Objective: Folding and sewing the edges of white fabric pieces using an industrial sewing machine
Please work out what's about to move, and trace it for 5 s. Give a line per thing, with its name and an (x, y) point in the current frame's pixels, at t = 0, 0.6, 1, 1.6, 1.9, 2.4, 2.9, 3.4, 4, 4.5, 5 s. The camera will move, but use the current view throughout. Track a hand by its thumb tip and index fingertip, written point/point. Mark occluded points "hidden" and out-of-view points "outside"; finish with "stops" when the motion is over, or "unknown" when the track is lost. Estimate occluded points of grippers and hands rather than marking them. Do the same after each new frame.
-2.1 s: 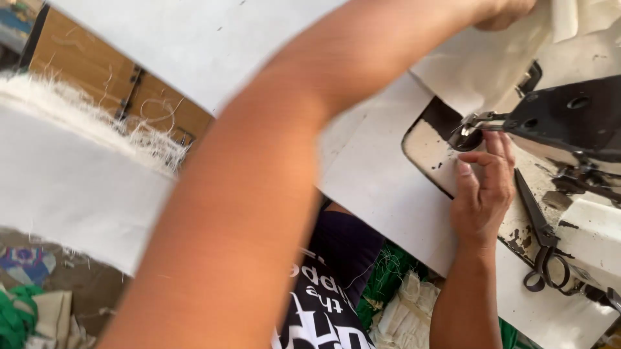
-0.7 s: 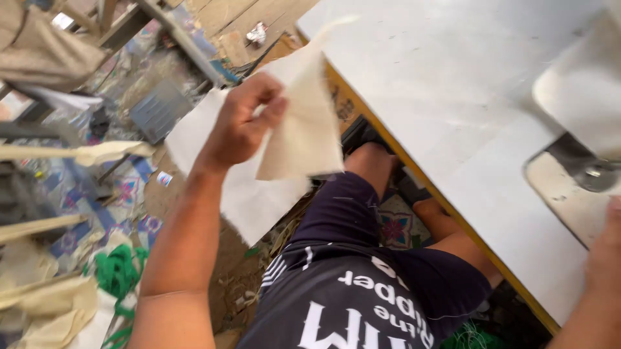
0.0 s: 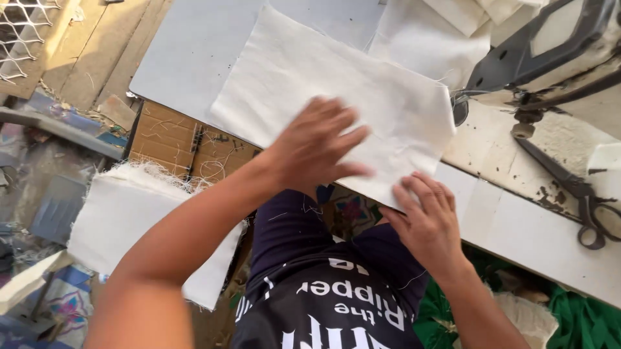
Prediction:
white fabric piece: (335, 97) (351, 123) (367, 129) (368, 131) (374, 133) (368, 130) (362, 136) (356, 175) (359, 179) (367, 168) (369, 168)
left hand: (362, 185)/(361, 134) (283, 141)/(294, 128) (311, 170)/(315, 148) (302, 162)/(302, 166) (295, 156)/(297, 159) (291, 163)/(291, 158) (285, 162)/(278, 163) (294, 245)/(289, 243) (408, 173)/(427, 156) (423, 135)/(440, 124) (430, 130)/(442, 123)
right hand: (379, 208)/(392, 187) (417, 200)/(418, 190) (433, 208)/(435, 191) (439, 214)/(438, 212) (440, 220)/(438, 214) (443, 216)/(443, 211) (439, 213)/(453, 224) (424, 196)/(438, 195) (409, 184)/(427, 161) (424, 156)/(442, 128) (424, 152)/(443, 127)

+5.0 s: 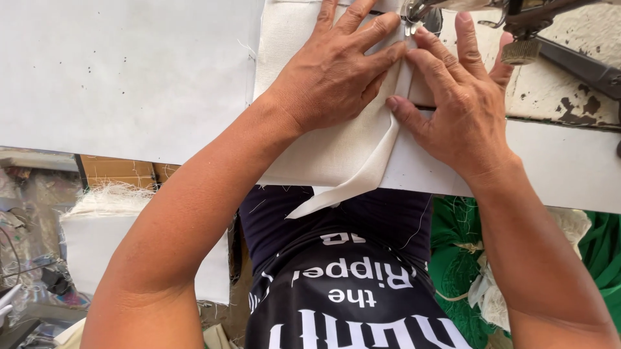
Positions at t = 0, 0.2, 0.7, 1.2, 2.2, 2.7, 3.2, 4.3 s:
white fabric piece: (325, 136) (328, 131) (330, 89) (262, 71) (187, 74) (180, 77) (173, 86) (341, 168)
left hand: (387, 64)/(403, 47) (377, 98)/(380, 74) (342, 159)/(330, 119) (188, 100)/(191, 68) (144, 174)/(147, 180) (157, 164)/(158, 169) (142, 164)/(156, 167) (359, 241)/(381, 234)
right hand: (389, 95)/(409, 49) (391, 89)/(410, 50) (385, 85)/(416, 49) (373, 88)/(402, 48) (230, 149)/(231, 147) (176, 162)/(166, 156) (158, 168)/(162, 175) (381, 317)/(372, 309)

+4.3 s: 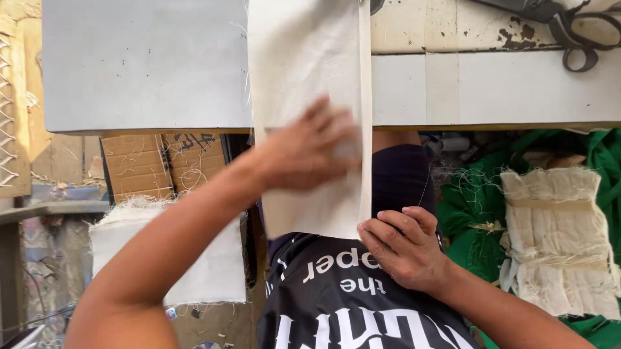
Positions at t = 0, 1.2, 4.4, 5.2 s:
white fabric piece: (312, 102) (312, 132) outside outside
white fabric piece: (184, 267) (184, 267) (121, 232) (263, 69)
left hand: (342, 174)/(360, 164) (330, 131)/(349, 121) (57, 257)/(77, 260) (266, 143)/(261, 99)
right hand: (370, 234)/(362, 231) (375, 242)/(367, 229) (395, 2)/outside (347, 126)/(342, 105)

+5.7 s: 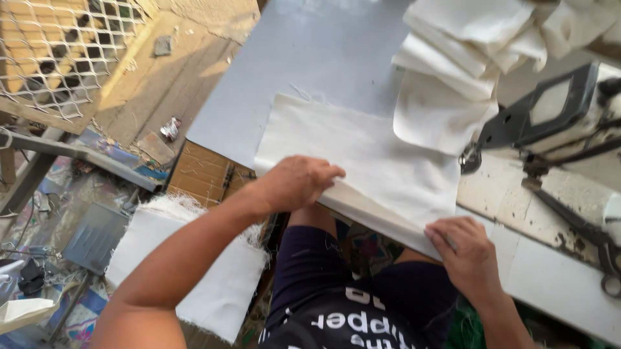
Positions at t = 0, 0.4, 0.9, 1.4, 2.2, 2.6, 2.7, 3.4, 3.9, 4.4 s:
white fabric piece: (364, 174) (366, 154) (363, 155) (359, 158) (354, 177) (379, 197) (388, 198) (399, 205) (394, 209) (406, 187)
left hand: (328, 184)/(335, 181) (338, 180)/(340, 179) (340, 198)/(343, 195) (338, 197)/(335, 200) (337, 221)/(321, 222) (381, 272)/(362, 271) (410, 249)/(400, 246) (453, 182)/(463, 172) (453, 176)/(460, 170) (427, 211)/(425, 188)
right hand: (426, 234)/(427, 228) (445, 223)/(443, 216) (441, 221)/(438, 217) (445, 219)/(445, 220) (437, 223)/(446, 216) (422, 225)/(444, 212) (424, 223)/(445, 205) (449, 198)/(463, 170) (446, 193)/(459, 168) (449, 189)/(463, 170)

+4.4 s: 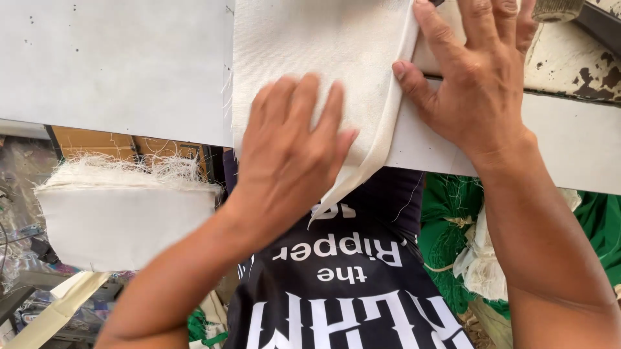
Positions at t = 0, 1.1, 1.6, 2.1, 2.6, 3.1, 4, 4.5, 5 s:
white fabric piece: (320, 82) (319, 87) (221, 38) (159, 55) (143, 55) (155, 57) (195, 93) (325, 164) (335, 158)
left hand: (356, 120)/(344, 81) (336, 148)/(309, 97) (143, 42)/(163, 40) (162, 172)/(168, 156) (152, 189)/(158, 185) (175, 182)/(169, 178) (213, 209)/(214, 216) (388, 58)/(394, 66) (364, 138)/(406, 140)
right hand: (393, 62)/(416, 12) (390, 56)/(415, 12) (247, 114)/(240, 90) (224, 136)/(215, 131) (223, 147)/(219, 153) (212, 156)/(220, 152) (213, 200)/(213, 199) (379, 280)/(368, 275) (383, 271)/(370, 263)

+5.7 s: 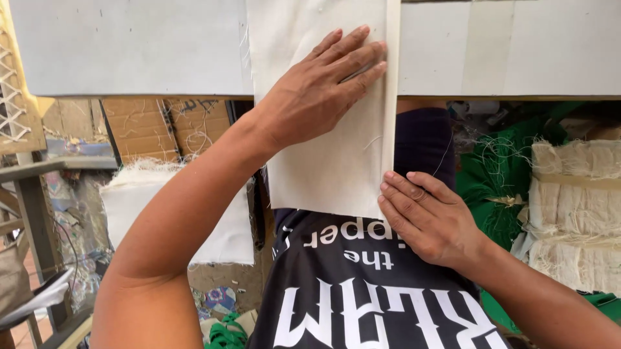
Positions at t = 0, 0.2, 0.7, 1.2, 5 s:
white fabric piece: (325, 107) (324, 115) (324, 84) (314, 27) outside
left hand: (362, 86)/(386, 62) (347, 85)/(386, 76) (354, 98)/(383, 76) (354, 46)/(378, 17) outside
right hand: (389, 205)/(378, 200) (382, 208)/(375, 201) (382, 214)/(375, 203) (371, 158)/(364, 148) unknown

